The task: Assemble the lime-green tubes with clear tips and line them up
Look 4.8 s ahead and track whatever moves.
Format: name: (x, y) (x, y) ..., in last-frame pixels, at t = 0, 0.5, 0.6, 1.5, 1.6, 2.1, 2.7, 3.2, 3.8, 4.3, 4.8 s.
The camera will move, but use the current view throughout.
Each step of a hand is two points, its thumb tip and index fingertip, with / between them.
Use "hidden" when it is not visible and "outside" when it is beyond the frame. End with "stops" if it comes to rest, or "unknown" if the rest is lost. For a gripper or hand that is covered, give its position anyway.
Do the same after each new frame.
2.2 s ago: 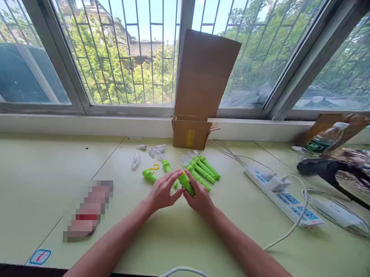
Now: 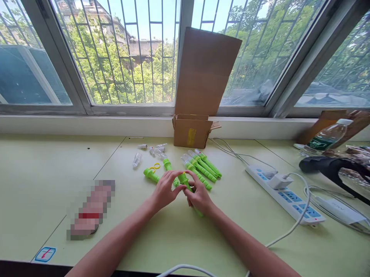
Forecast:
left hand: (184, 187)/(183, 174) (183, 184)/(180, 172) (183, 184)/(180, 171) (180, 180)/(180, 172) (180, 180)/(180, 173) (179, 181)/(181, 175) (180, 182)/(182, 175) (181, 183)/(181, 175) (182, 182)/(180, 176) (182, 182)/(178, 178) (182, 182)/(178, 180)
right hand: (184, 188)/(184, 172) (183, 187)/(181, 172) (183, 187)/(181, 173) (183, 190)/(180, 173) (182, 189)/(180, 174) (182, 188)/(181, 173) (184, 183)/(183, 170) (186, 183)/(182, 172) (186, 183)/(180, 173) stops

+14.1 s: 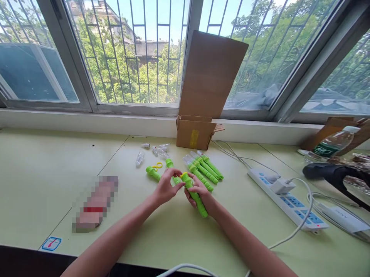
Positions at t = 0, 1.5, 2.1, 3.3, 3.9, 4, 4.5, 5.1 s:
lime-green tube with yellow ring: (195, 195) (191, 190) (192, 191) (189, 188) (190, 188) stops
right hand: (189, 188)/(185, 176) (189, 181)/(182, 181) (189, 181)/(184, 184) (188, 181)/(183, 178) (187, 182)/(183, 179) (188, 182)/(183, 179) (188, 182)/(184, 184) (187, 182)/(187, 190)

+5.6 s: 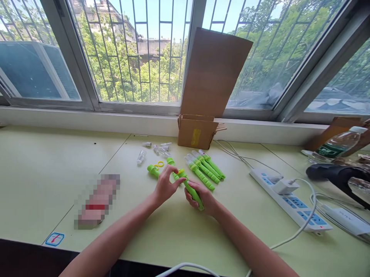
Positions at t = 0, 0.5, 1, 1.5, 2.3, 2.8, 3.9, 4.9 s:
lime-green tube with yellow ring: (192, 190) (187, 182) (187, 182) (188, 184) (190, 186) (190, 187) (190, 188) (187, 183)

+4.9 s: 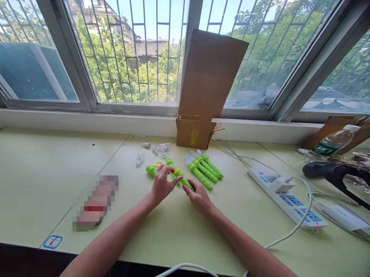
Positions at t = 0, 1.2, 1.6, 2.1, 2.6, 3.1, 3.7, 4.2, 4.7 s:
lime-green tube with yellow ring: (185, 182) (189, 187) (190, 188) (191, 188) (189, 187) (189, 188) (186, 180) (187, 182) (187, 184)
right hand: (182, 186)/(182, 185) (186, 184)/(184, 187) (188, 183)/(185, 187) (189, 183)/(186, 188) (184, 186)/(185, 186) (186, 185)/(184, 188) (182, 184)/(182, 186) (184, 182)/(186, 189) (186, 182)/(184, 187)

